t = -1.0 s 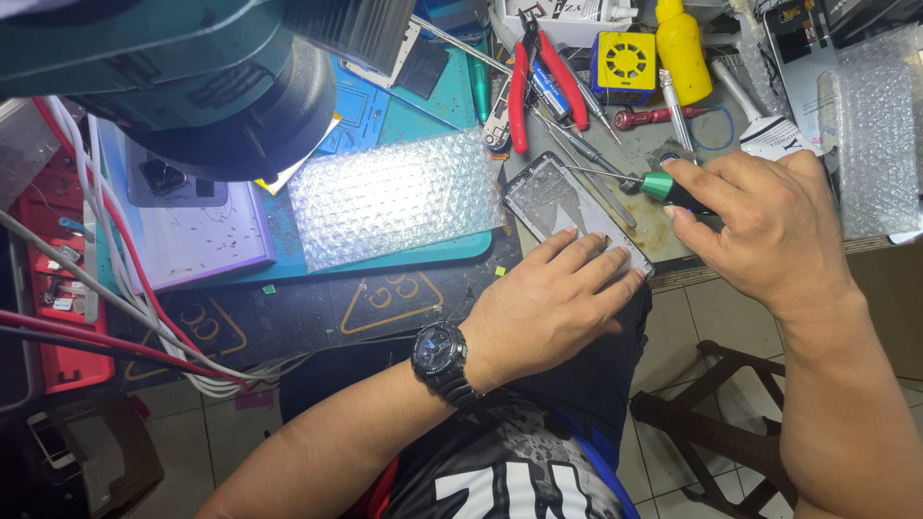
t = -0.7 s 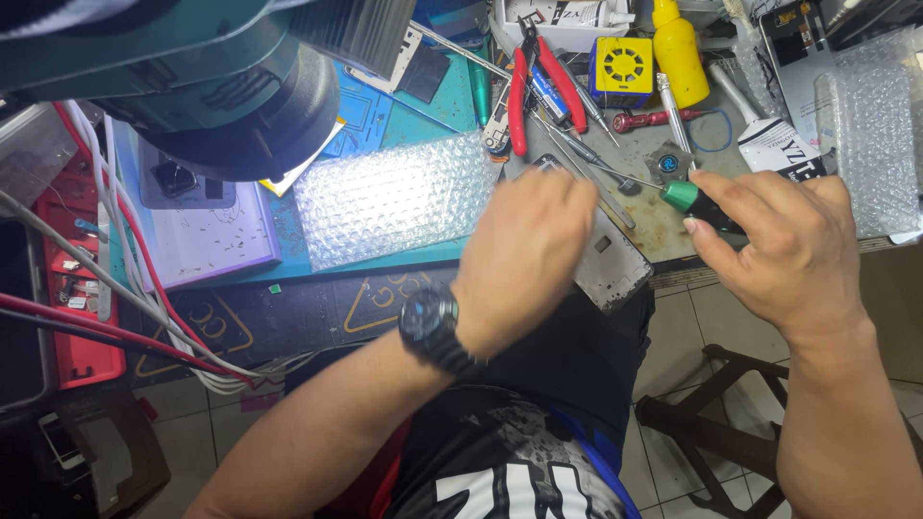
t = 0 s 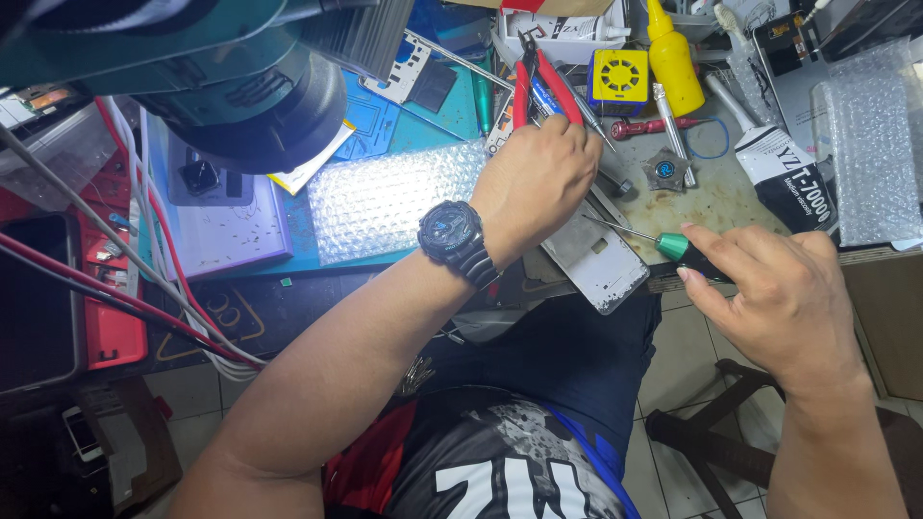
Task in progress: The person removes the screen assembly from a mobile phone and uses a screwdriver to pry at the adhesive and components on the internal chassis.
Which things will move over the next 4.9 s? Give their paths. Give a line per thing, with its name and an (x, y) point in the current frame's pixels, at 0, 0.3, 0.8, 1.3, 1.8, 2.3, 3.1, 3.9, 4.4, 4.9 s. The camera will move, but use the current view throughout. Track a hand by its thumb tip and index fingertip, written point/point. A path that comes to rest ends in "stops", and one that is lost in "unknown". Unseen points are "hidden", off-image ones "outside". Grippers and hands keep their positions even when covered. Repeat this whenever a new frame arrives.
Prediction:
screwdriver with green and black handle: (674, 247) (701, 266) (652, 373) (640, 375) (617, 382) (613, 403) (690, 308) (702, 285) (643, 298) (637, 299)
grey phone chassis with black rim: (581, 247) (581, 247) (581, 247) (581, 247) (581, 247) (581, 247) (603, 251) (623, 250) stops
left hand: (592, 163)/(580, 159) (578, 289)/(564, 279) (565, 373)/(561, 363) (544, 361)/(537, 359) (520, 359)/(520, 357) (490, 354)/(491, 350) (497, 318)/(495, 295) (537, 297)/(534, 250) (547, 305)/(544, 237) (548, 303)/(543, 238)
right hand: (687, 279)/(688, 232) (709, 300)/(713, 253) (668, 406)/(655, 345) (657, 413)/(651, 350) (644, 413)/(621, 355) (655, 414)/(621, 390) (632, 320)/(677, 257) (710, 305)/(714, 266) (650, 330)/(662, 286) (648, 332)/(658, 290)

